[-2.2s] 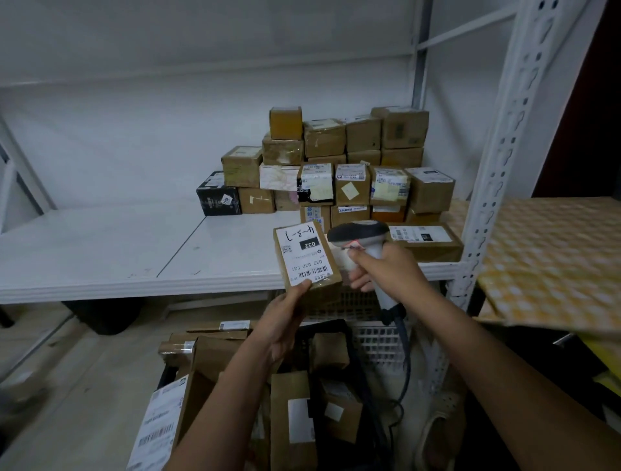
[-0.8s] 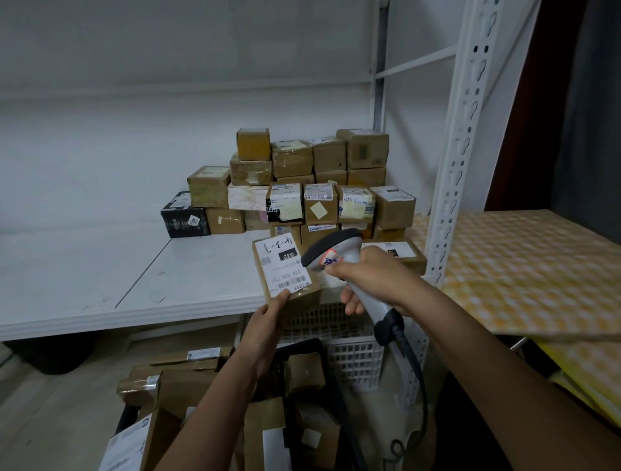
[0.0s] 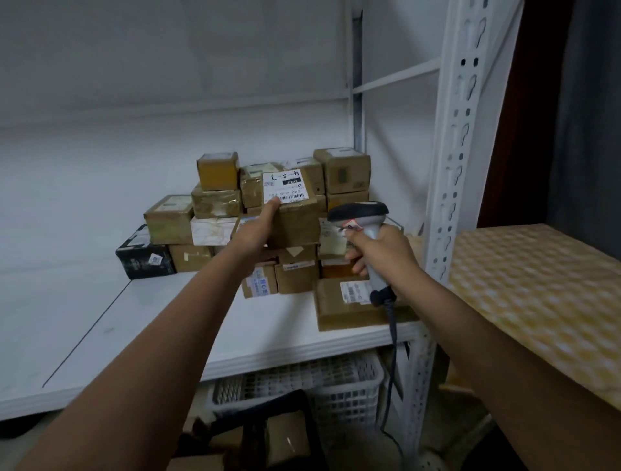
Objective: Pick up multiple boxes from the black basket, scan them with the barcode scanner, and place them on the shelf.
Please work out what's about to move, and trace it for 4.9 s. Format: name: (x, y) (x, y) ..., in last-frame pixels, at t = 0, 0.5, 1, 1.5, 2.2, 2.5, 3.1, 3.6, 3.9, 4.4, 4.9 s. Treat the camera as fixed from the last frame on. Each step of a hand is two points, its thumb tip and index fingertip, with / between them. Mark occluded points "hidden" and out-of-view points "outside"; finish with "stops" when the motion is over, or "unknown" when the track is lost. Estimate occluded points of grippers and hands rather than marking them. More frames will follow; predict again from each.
gray and black barcode scanner: (367, 225) (357, 232) (356, 232) (310, 331) (301, 470) (314, 466) (315, 460) (325, 428) (316, 389) (307, 360) (314, 350)
long cardboard box with 15H label: outside outside outside outside outside outside outside (215, 467) (236, 428) (242, 382) (243, 374)
left hand: (279, 197)/(279, 218) (299, 202)/(283, 173) (286, 216)/(286, 182) (217, 377)/(214, 348) outside outside outside (197, 467)/(209, 439) (207, 409)/(219, 395) (212, 367)/(223, 361) (215, 357)/(222, 351)
right hand: (347, 227)/(348, 244) (340, 230)/(341, 241) (339, 234)/(340, 247) (291, 337)/(294, 350) outside (294, 470)/outside (290, 463)/outside (303, 433)/(301, 440) (292, 404)/(295, 413) (283, 377)/(293, 386) (288, 370)/(300, 379)

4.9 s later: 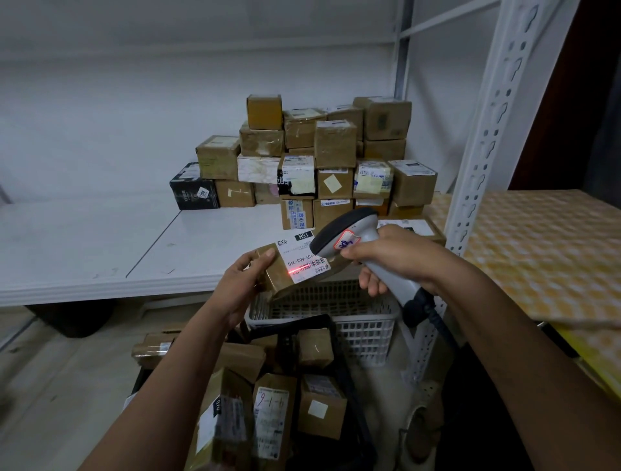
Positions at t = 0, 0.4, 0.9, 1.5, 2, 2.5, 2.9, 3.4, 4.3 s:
gray and black barcode scanner: (362, 240) (359, 239) (448, 242) (464, 237) (451, 247) (393, 263) (303, 333) (289, 353) (335, 312)
long cardboard box with 15H label: (301, 259) (297, 258) (339, 218) (396, 212) (401, 208) stops
taped cardboard box with red sticker: (221, 420) (221, 420) (221, 420) (221, 420) (221, 420) (221, 420) (221, 420) (217, 422) (259, 396)
left hand: (273, 252)/(275, 253) (267, 257)/(272, 259) (323, 207)/(308, 195) (377, 207)/(367, 190) (374, 212)/(364, 186) (304, 259)/(301, 240) (204, 369)/(202, 354) (237, 427)/(211, 395) (237, 389)/(245, 382)
right hand: (341, 252)/(348, 262) (339, 251)/(343, 258) (428, 238)/(425, 256) (446, 231)/(440, 249) (435, 241)/(431, 255) (375, 259)/(377, 274) (288, 333)/(294, 345) (275, 358)/(282, 371) (312, 309)/(321, 322)

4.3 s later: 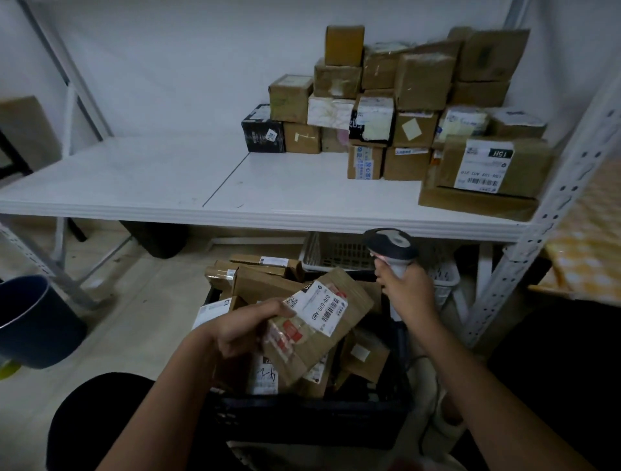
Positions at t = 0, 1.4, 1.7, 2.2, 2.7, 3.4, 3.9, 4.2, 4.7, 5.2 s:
gray and black barcode scanner: (395, 263) (462, 194) (437, 191) (427, 180) (422, 173) (378, 193) (373, 190) (373, 195) (371, 207) (314, 275)
taped cardboard box with red sticker: (314, 323) (351, 228) (350, 220) (351, 220) (345, 217) (303, 177) (313, 160) (326, 153) (323, 159) (323, 159)
large cardboard box with wide white label: (215, 316) (215, 316) (215, 316) (215, 316) (215, 316) (215, 316) (215, 316) (215, 316) (215, 316) (220, 339)
left hand: (295, 314)/(300, 311) (322, 215)/(317, 217) (317, 207)/(316, 208) (317, 201)/(317, 202) (311, 200)/(311, 199) (293, 191)/(282, 170) (314, 183)/(305, 154) (313, 170)/(317, 147) (304, 180)/(299, 152) (228, 322)/(195, 318)
right hand: (373, 256)/(378, 272) (435, 200)/(430, 213) (412, 205)/(413, 213) (406, 198)/(405, 207) (399, 192)/(400, 201) (360, 202)/(365, 217) (357, 199)/(360, 210) (357, 202)/(360, 214) (355, 215)/(359, 226) (298, 285)/(304, 294)

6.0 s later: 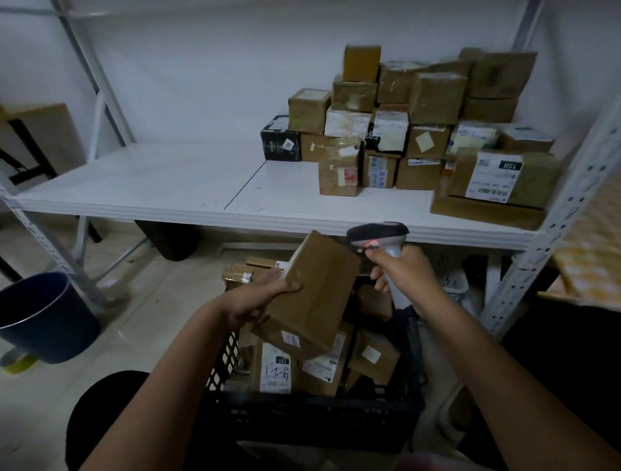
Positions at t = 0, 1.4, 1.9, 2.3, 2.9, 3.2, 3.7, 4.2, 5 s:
gray and black barcode scanner: (388, 248) (444, 204) (472, 197) (484, 189) (506, 194) (509, 196) (453, 198) (384, 203) (373, 217)
large cardboard box with wide white label: (312, 288) (388, 198) (392, 201) (404, 201) (417, 200) (418, 200) (344, 207) (281, 177) (301, 156)
left hand: (302, 287)/(293, 278) (379, 232)/(369, 223) (385, 234)/(367, 224) (404, 236)/(368, 218) (418, 236)/(377, 209) (417, 235)/(377, 209) (315, 229)/(330, 232) (266, 166)/(268, 182) (279, 155)/(276, 169)
right hand: (369, 250)/(371, 266) (423, 200)/(422, 209) (448, 196)/(446, 214) (454, 193)/(458, 221) (473, 198)/(474, 211) (477, 200)/(478, 213) (425, 200)/(425, 216) (366, 207)/(369, 224) (358, 220)/(363, 236)

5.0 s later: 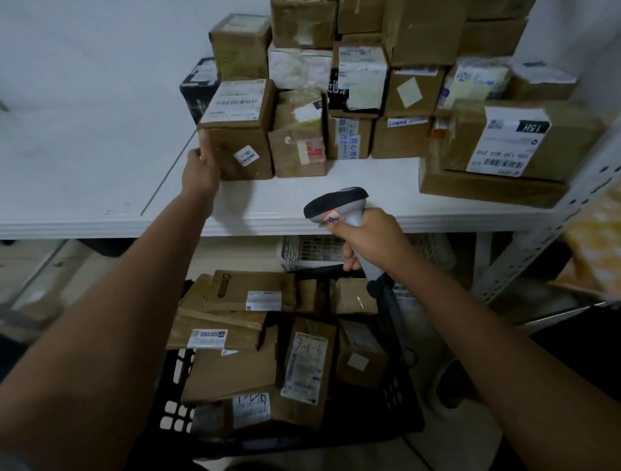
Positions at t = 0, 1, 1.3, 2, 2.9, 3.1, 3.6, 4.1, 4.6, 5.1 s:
gray and black barcode scanner: (349, 216) (333, 291) (334, 296) (379, 317) (502, 280) (516, 275) (511, 270) (517, 267) (510, 249) (494, 239)
flat printed cardboard box: (251, 292) (254, 293) (252, 298) (283, 321) (369, 279) (371, 272) (367, 272) (364, 276) (359, 202) (372, 187)
left hand: (204, 130)/(207, 147) (223, 298)/(215, 300) (223, 305)/(210, 287) (266, 326)/(264, 309) (321, 270)/(331, 269) (323, 265)/(333, 262) (319, 264)/(328, 261) (313, 266)/(325, 266) (315, 171)/(289, 173) (332, 215)/(330, 196)
right hand: (329, 223)/(338, 242) (314, 297)/(327, 317) (316, 303)/(326, 318) (361, 326)/(368, 344) (467, 293)/(470, 311) (477, 288)/(480, 304) (474, 286)/(475, 299) (482, 278)/(479, 295) (477, 257)/(480, 278) (463, 247)/(473, 269)

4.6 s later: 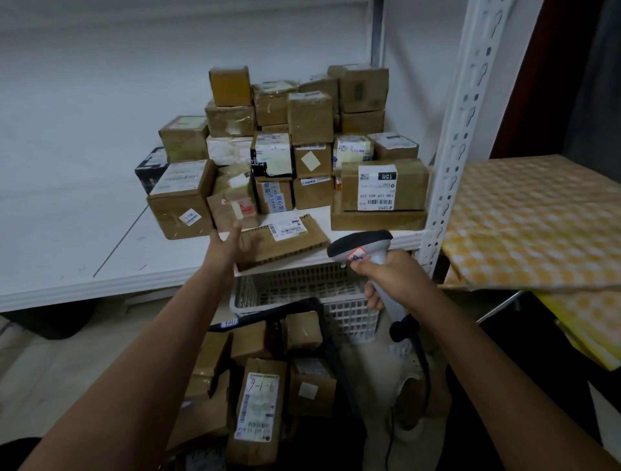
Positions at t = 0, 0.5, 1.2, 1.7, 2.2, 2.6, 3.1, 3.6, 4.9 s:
gray and black barcode scanner: (373, 255) (370, 252) (407, 247) (405, 246) (385, 247) (353, 266) (296, 339) (290, 349) (313, 276)
flat printed cardboard box: (279, 241) (291, 230) (288, 231) stops
cardboard box marked 9-1-6 in red: (258, 410) (258, 410) (258, 410) (258, 410) (258, 410) (258, 410) (258, 410) (261, 408) (264, 322)
left hand: (240, 221)/(224, 226) (263, 256)/(260, 241) (340, 231)/(328, 206) (333, 242)/(322, 208) (269, 254)/(259, 233) (245, 276)/(238, 250) (231, 434)/(223, 441) (245, 440)/(245, 437) (220, 323)/(225, 323)
right hand: (353, 264)/(359, 280) (352, 261)/(360, 276) (390, 251)/(394, 266) (385, 249)/(388, 262) (367, 251)/(369, 263) (335, 272)/(340, 286) (282, 348)/(290, 363) (276, 360)/(283, 376) (293, 288)/(301, 305)

